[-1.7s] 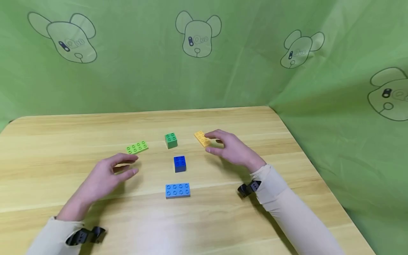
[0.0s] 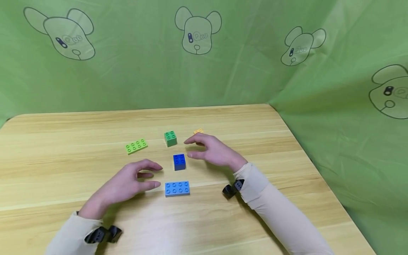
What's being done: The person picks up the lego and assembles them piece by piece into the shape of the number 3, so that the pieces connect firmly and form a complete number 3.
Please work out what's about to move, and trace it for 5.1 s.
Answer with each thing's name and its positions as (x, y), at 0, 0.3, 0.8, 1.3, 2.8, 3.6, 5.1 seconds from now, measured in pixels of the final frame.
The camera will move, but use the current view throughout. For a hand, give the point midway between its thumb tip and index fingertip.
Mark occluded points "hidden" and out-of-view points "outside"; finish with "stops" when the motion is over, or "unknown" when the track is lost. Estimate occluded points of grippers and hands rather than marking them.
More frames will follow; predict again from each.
dark blue square brick: (179, 162) (179, 162) (179, 162) (179, 162) (180, 161) (184, 161) (184, 169)
left hand: (172, 175) (175, 176) (178, 178) (181, 181) (183, 186) stops
right hand: (196, 148) (194, 150) (191, 152) (189, 155) (188, 158) (192, 159) (193, 167)

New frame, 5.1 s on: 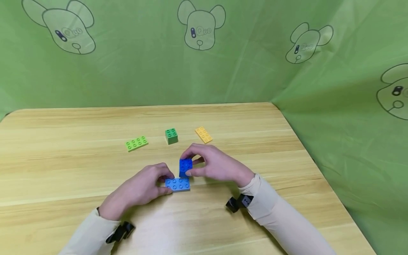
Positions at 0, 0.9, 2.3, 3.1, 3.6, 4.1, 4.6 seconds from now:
dark blue square brick: (186, 167) (185, 178) stops
left hand: (184, 184) (184, 184) (184, 184) (184, 185) (176, 164) (152, 144) (146, 144)
right hand: (194, 166) (193, 178) (193, 181) stops

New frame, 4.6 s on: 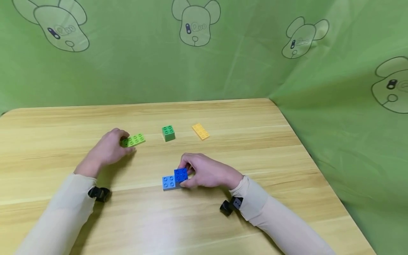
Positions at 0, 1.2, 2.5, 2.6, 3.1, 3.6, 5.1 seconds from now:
lime green flat brick: (134, 140) (135, 141) (141, 147) (142, 148) (147, 153) (150, 155) (157, 159)
left hand: (143, 141) (143, 143) (149, 150) (150, 151) (154, 154) (158, 156) (165, 160)

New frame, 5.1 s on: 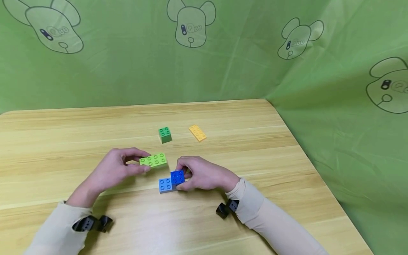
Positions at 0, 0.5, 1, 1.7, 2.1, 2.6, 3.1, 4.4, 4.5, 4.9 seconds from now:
lime green flat brick: (153, 161) (153, 162) (156, 164) (162, 167) (164, 167) (166, 169) (171, 174) stops
left hand: (161, 162) (161, 162) (164, 165) (168, 166) (171, 167) (174, 169) (178, 174) stops
right hand: (188, 182) (188, 182) (188, 181) (188, 181) (187, 181) (186, 181) (189, 181) (188, 181) (187, 182) (183, 175)

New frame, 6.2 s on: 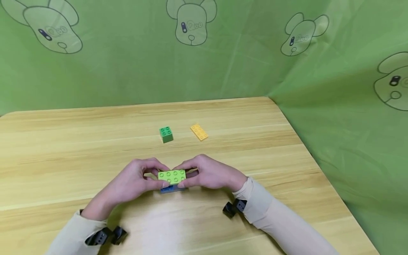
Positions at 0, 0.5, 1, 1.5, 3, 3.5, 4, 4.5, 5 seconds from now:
green square brick: (166, 134) (166, 134) (166, 134) (166, 134) (166, 134) (166, 134) (165, 136) (164, 141) (162, 142)
left hand: (180, 177) (163, 151) (161, 144) (163, 135) (174, 131) (177, 133) (176, 135) (175, 139) (173, 140)

